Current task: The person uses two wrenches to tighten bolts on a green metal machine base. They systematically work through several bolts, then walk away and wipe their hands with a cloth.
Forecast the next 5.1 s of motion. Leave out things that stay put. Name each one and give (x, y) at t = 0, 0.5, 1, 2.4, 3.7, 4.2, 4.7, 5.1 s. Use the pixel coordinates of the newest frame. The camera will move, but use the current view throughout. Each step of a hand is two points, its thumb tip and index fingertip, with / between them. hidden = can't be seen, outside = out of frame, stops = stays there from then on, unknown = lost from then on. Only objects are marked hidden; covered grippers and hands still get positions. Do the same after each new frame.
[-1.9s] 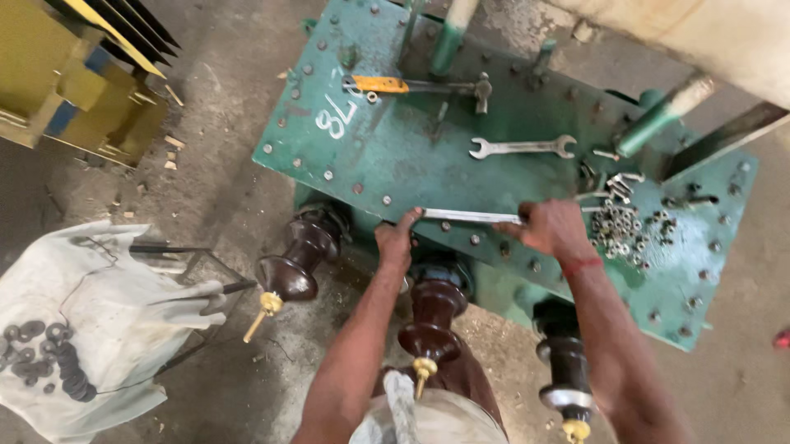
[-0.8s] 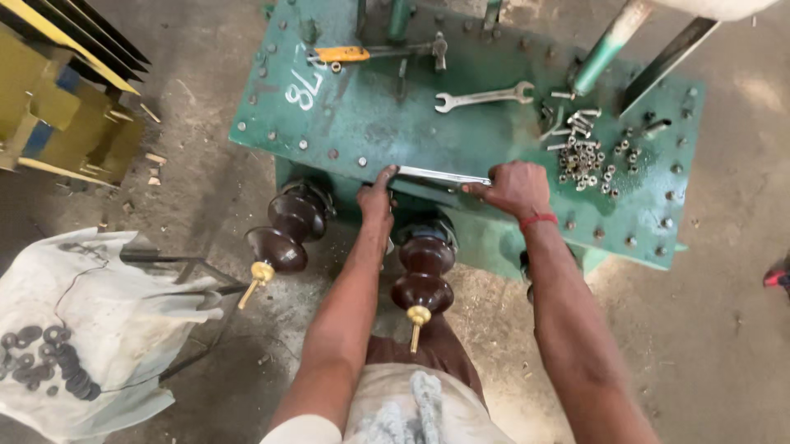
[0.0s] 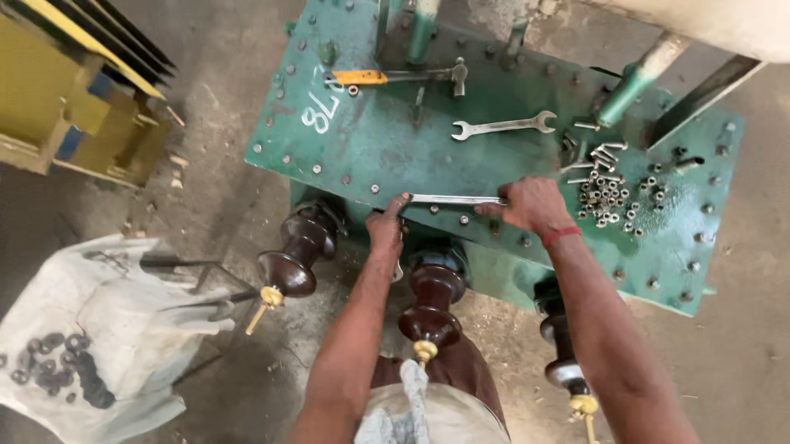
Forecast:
long silver ring wrench: (475, 200) (467, 214) (470, 215) (478, 188) (478, 182) (471, 217) (467, 222) (508, 208)
left hand: (404, 193)/(397, 194) (399, 196)/(399, 198) (400, 200)/(395, 202) (403, 188)/(401, 192) (403, 187)/(399, 192) (401, 187)/(404, 205) (394, 225)/(398, 226) (421, 222)/(423, 214)
right hand: (482, 212)/(512, 206) (478, 229)/(505, 227) (472, 226)/(505, 226) (489, 203)/(517, 197) (481, 188)/(510, 178) (465, 230)/(504, 231) (449, 203)/(452, 206) (469, 203)/(485, 206)

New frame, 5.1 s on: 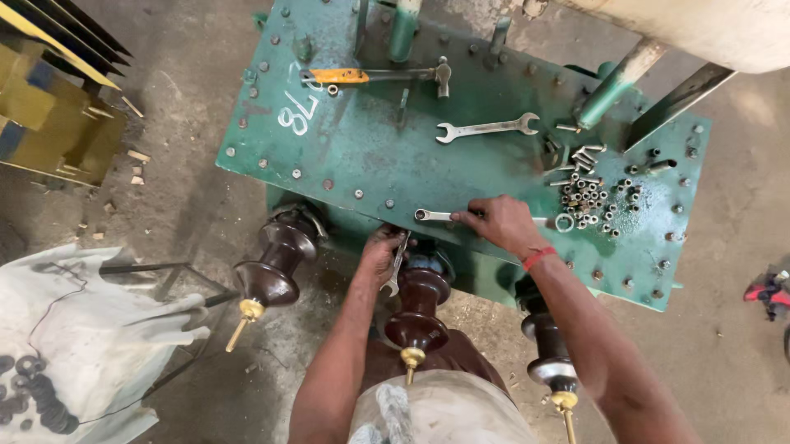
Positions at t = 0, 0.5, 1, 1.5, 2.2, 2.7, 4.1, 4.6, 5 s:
long silver ring wrench: (494, 220) (438, 277) (451, 221) (446, 222) (443, 223) (444, 221) (446, 213) (442, 218) (492, 226)
left hand: (406, 231)/(408, 223) (412, 232)/(416, 222) (412, 234)/(414, 219) (414, 234)/(415, 223) (411, 231)/(416, 220) (409, 230)/(414, 220) (410, 229)/(414, 220) (408, 232)/(411, 224) (406, 210)/(414, 213)
right hand: (456, 215)/(471, 217) (434, 247)/(430, 249) (418, 223)/(425, 208) (412, 218)/(423, 213) (413, 219)/(424, 209) (410, 223)/(425, 219) (411, 215)/(425, 211) (412, 216)/(425, 217) (454, 213)/(460, 216)

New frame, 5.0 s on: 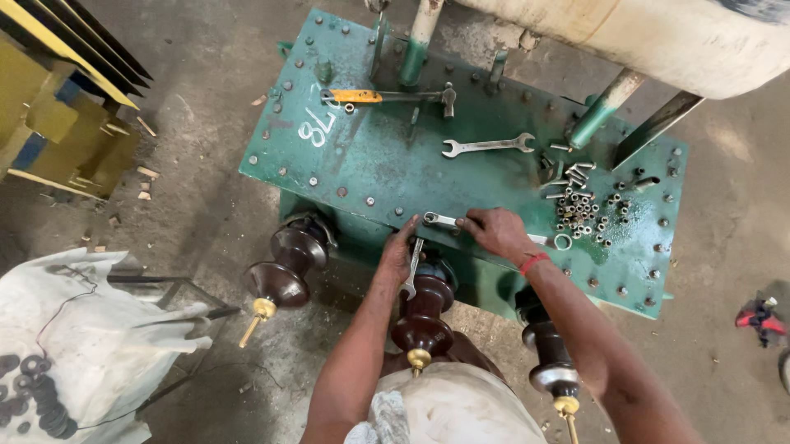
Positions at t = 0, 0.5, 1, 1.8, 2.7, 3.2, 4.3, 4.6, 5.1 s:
long silver ring wrench: (496, 229) (493, 216) (490, 199) (494, 221) (462, 271) (470, 268) (479, 271) (495, 219) (455, 292)
silver open-ended wrench: (413, 266) (412, 265) (415, 267) (414, 273) (415, 271) (416, 273) (414, 283) hidden hidden
left hand: (414, 216)/(422, 220) (425, 216)/(419, 221) (427, 217)/(421, 220) stops
right hand: (461, 217)/(466, 221) (452, 220)/(466, 225) (458, 210)/(477, 211) (447, 225)/(463, 229) (448, 252)/(449, 255) (464, 248)/(466, 247) (485, 292)/(509, 292) (502, 235)/(522, 230) (459, 303)/(475, 312)

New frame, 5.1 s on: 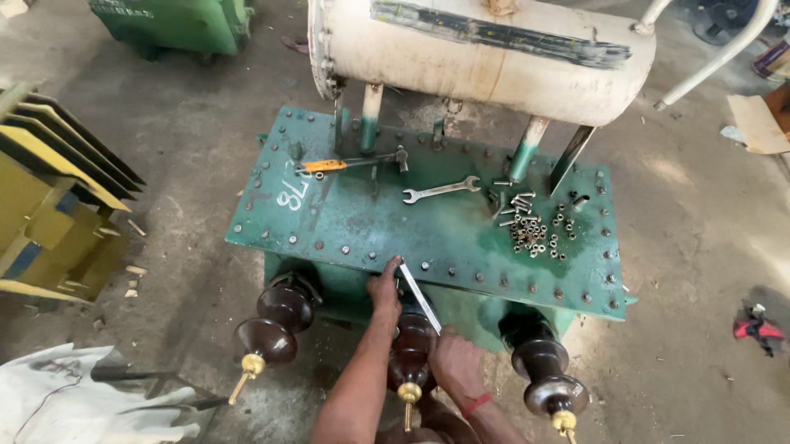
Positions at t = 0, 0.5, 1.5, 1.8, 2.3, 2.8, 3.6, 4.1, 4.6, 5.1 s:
long silver ring wrench: (430, 313) (453, 247) (454, 251) (437, 312) (456, 250) (436, 298) (459, 247) (440, 303) (475, 264) (476, 238)
silver open-ended wrench: hidden hidden hidden hidden hidden hidden hidden (383, 316) (408, 313) (430, 311)
left hand: (396, 257)/(391, 261) (397, 255)/(393, 262) (399, 254)/(393, 261) (396, 256)/(394, 266) (398, 259)/(392, 264) (395, 253)/(395, 266) (394, 253)/(387, 258) (388, 276)/(390, 277) (406, 283)/(409, 283) (416, 283)/(417, 278)
right hand: (434, 322)/(452, 330) (455, 251)/(479, 250) (465, 249)/(485, 253) (446, 318)/(461, 331) (458, 250)/(479, 252) (450, 317)/(463, 330) (460, 255)/(485, 247) (445, 316)/(464, 323) (462, 258)/(470, 271) (454, 246)/(476, 247)

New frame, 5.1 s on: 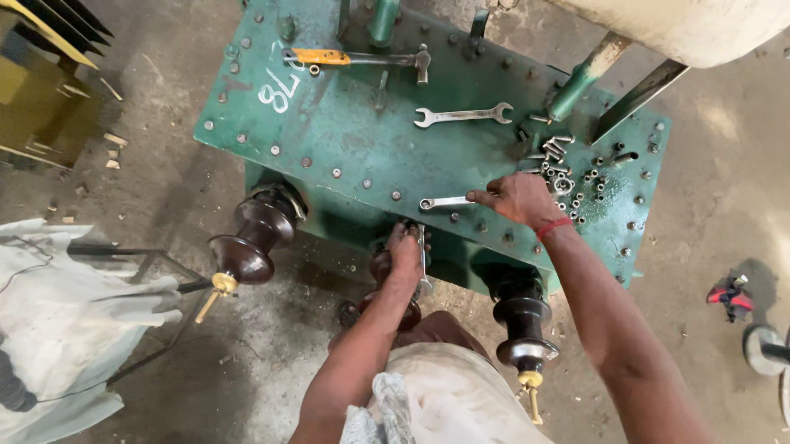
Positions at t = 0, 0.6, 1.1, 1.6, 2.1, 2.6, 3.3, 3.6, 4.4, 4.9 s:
long silver ring wrench: (494, 196) (454, 246) (438, 210) (436, 210) (437, 210) (434, 211) (434, 208) (433, 209) (497, 217) (493, 195)
left hand: (413, 225)/(415, 220) (418, 220)/(420, 210) (417, 220)/(421, 220) (413, 222)/(418, 222) (411, 215)/(417, 217) (411, 213)/(420, 214) (409, 213)/(418, 215) (412, 213)/(422, 216) (426, 207)/(425, 208) (424, 206)/(420, 210)
right hand: (465, 202)/(490, 206) (426, 232)/(444, 235) (416, 213)/(429, 211) (415, 218)/(429, 209) (415, 212)/(431, 210) (416, 217)/(430, 209) (415, 211)/(428, 208) (419, 217)/(432, 209) (471, 218)/(482, 219) (470, 201)/(486, 195)

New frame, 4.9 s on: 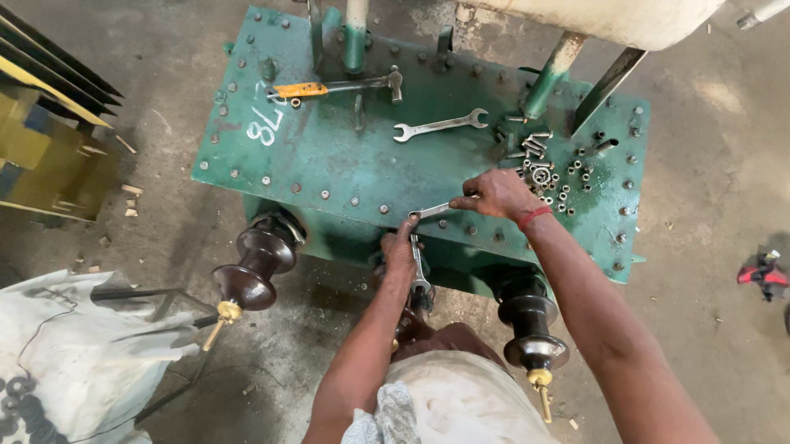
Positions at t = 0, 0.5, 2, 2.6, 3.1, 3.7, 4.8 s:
long silver ring wrench: (478, 197) (456, 271) (479, 197) (439, 274) (480, 195) (476, 252) (481, 195)
right hand: (454, 206)/(472, 199) (442, 255)/(447, 259) (450, 206)/(475, 208) (446, 316)/(458, 318) (493, 204)/(510, 190) (478, 262)/(498, 266) (485, 201)/(504, 198)

